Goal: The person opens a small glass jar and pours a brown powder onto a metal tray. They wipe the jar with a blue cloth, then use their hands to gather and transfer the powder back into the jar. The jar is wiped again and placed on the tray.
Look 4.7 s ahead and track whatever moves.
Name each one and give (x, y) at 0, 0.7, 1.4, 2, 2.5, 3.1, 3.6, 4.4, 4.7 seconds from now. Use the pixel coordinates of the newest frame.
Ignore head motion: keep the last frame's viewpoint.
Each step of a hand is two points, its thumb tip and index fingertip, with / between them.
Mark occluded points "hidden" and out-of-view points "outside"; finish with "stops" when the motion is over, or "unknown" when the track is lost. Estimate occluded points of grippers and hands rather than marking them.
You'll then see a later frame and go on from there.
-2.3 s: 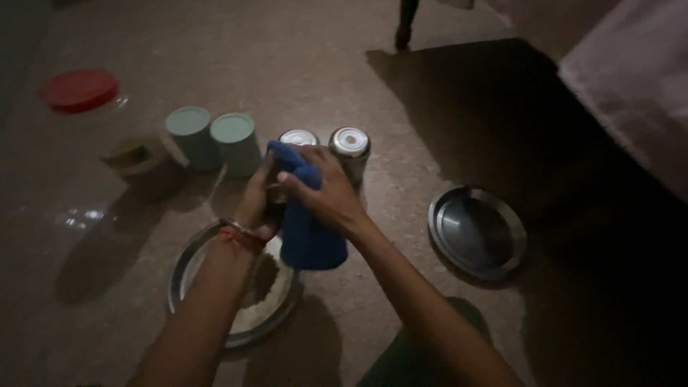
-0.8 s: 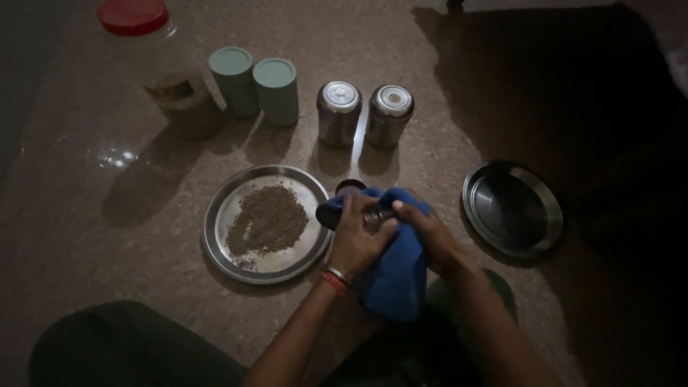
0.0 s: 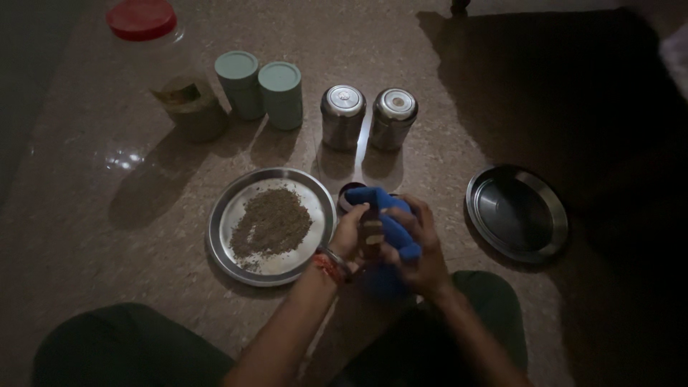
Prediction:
small glass jar: (371, 234) (391, 210) (391, 194) (394, 195) (377, 202) (376, 216) (374, 214) (402, 239) (410, 223)
blue cloth: (391, 242) (413, 264) (421, 215) (437, 229) (477, 230) (414, 266) (428, 263) (430, 240) (440, 221)
left hand: (364, 203)/(383, 216) (399, 200)/(358, 184) (415, 203)/(392, 185) (395, 223)/(391, 167) (392, 231)/(377, 164) (382, 242)/(375, 183) (381, 244)/(367, 190) (392, 267)/(408, 221) (402, 231)/(419, 202)
right hand: (382, 242)/(389, 208) (441, 207)/(411, 201) (434, 201)/(432, 174) (421, 180)/(417, 177) (488, 186)/(480, 182) (418, 244)/(420, 222) (391, 233)/(394, 227) (415, 292)/(405, 270) (416, 258)/(395, 243)

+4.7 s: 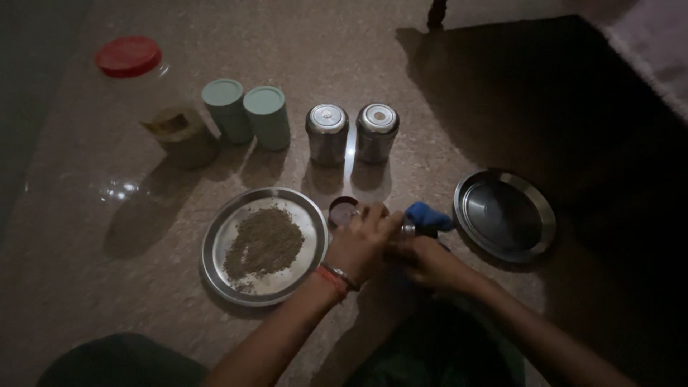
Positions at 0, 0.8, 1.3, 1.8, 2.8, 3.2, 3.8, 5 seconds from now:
small glass jar: (393, 235) (377, 221) (380, 219) (375, 210) (382, 227) (396, 242) (408, 259) (403, 217)
blue cloth: (424, 231) (411, 222) (397, 258) (413, 191) (428, 206) (439, 220) (457, 241) (437, 228)
left hand: (387, 244)/(400, 215) (377, 220)/(383, 193) (381, 220)/(388, 194) (394, 234)/(383, 181) (399, 260)/(392, 195) (415, 252)/(408, 204) (409, 301)/(429, 227) (395, 188)/(395, 188)
right hand: (404, 269)/(382, 256) (374, 257)/(374, 225) (379, 248)/(367, 211) (405, 231)/(390, 230) (386, 256)/(380, 245) (397, 251)/(394, 255) (412, 289)/(405, 277) (418, 273)/(398, 249)

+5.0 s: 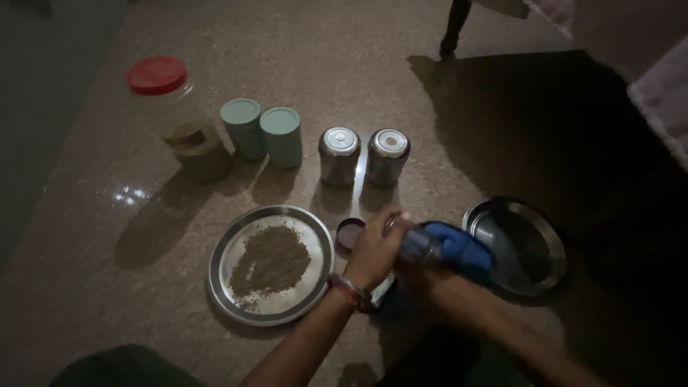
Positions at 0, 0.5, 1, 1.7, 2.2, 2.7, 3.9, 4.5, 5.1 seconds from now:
small glass jar: (414, 245) (408, 251) (417, 242) (405, 255) (410, 266) (405, 264) (427, 274) (418, 257) (403, 237)
blue cloth: (446, 256) (373, 310) (415, 297) (449, 236) (412, 290) (397, 308) (432, 334) (433, 290) (424, 290)
left hand: (407, 215)/(407, 215) (400, 223)/(401, 221) (397, 220)/(407, 201) (388, 230)/(401, 240) (393, 240)/(402, 240) (384, 240)/(399, 239) (403, 247)/(412, 241) (402, 224)/(412, 229) (379, 207)/(387, 207)
right hand: (425, 301)/(406, 274) (403, 309)/(385, 284) (412, 283)/(402, 281) (437, 280)/(430, 270) (397, 308)/(384, 292) (399, 289)/(395, 272) (442, 281)/(451, 278) (448, 262)/(441, 245) (498, 236)/(480, 249)

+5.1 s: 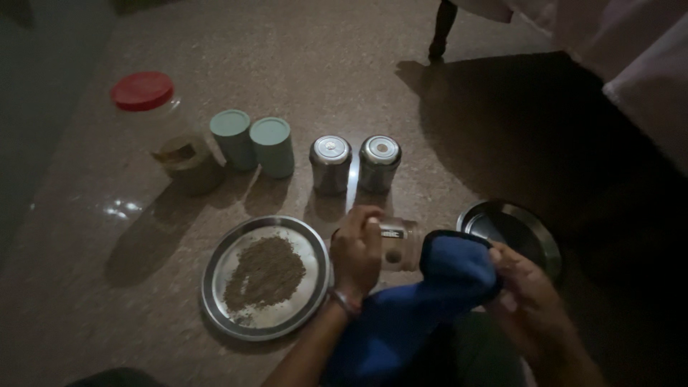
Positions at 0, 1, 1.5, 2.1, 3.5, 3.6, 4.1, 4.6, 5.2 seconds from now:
small glass jar: (396, 244) (386, 259) (403, 273) (415, 300) (407, 293) (408, 288) (425, 282) (442, 280) (417, 270)
blue cloth: (419, 298) (443, 310) (444, 303) (394, 321) (387, 289) (384, 287) (398, 320) (409, 318) (438, 252)
left hand: (371, 215)/(380, 214) (352, 229)/(376, 230) (371, 237)/(397, 244) (397, 265)/(403, 274) (395, 262)/(408, 272) (394, 256)/(403, 268) (408, 249)/(421, 255) (423, 256)/(430, 249) (395, 255)/(421, 266)
right hand: (492, 241)/(474, 254) (516, 269)/(503, 275) (502, 295)/(497, 287) (417, 340)/(394, 323) (448, 320)/(406, 312) (443, 316)/(425, 305) (418, 313)/(419, 288) (481, 256)/(448, 277) (452, 254)/(454, 275)

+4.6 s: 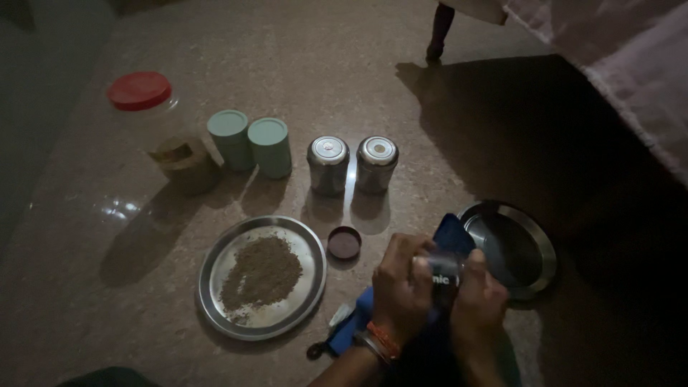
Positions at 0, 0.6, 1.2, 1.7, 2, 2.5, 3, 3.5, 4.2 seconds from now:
small glass jar: (441, 278) (416, 269) (424, 259) (412, 279) (419, 276) (416, 263) (422, 263) (417, 265) (398, 252)
blue cloth: (409, 317) (436, 251) (392, 296) (425, 298) (424, 300) (390, 313) (407, 310) (427, 305) (388, 300)
left hand: (421, 255)/(428, 248) (394, 255)/(420, 265) (387, 252)/(405, 252) (391, 261)/(428, 268) (389, 264)/(422, 263) (379, 266)/(388, 252) (385, 254)/(413, 253) (387, 249)/(419, 250) (360, 263)/(373, 244)
right hand: (480, 255)/(447, 276) (450, 253)/(453, 274) (423, 260)/(436, 252) (420, 280)/(415, 214) (431, 287)/(418, 226) (411, 253)/(456, 242) (416, 265)/(448, 231) (415, 282)/(428, 219) (386, 244)/(436, 229)

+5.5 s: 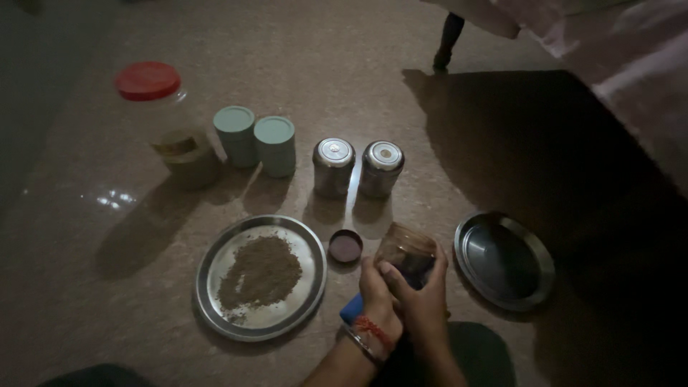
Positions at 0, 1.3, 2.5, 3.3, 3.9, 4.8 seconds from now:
small glass jar: (405, 256) (419, 272) (410, 273) (407, 262) (336, 249) (183, 274)
blue cloth: (385, 299) (409, 318) (398, 313) (406, 319) (393, 316) (389, 316)
left hand: (366, 258)/(396, 258) (425, 275)/(404, 239) (398, 265)/(397, 258) (428, 270)/(395, 242) (356, 269)/(326, 223) (199, 271)/(158, 251)
right hand: (383, 266)/(431, 241) (456, 278)/(418, 268) (445, 274)/(428, 270) (451, 260)/(423, 261) (427, 236)/(414, 240) (280, 288)/(286, 253)

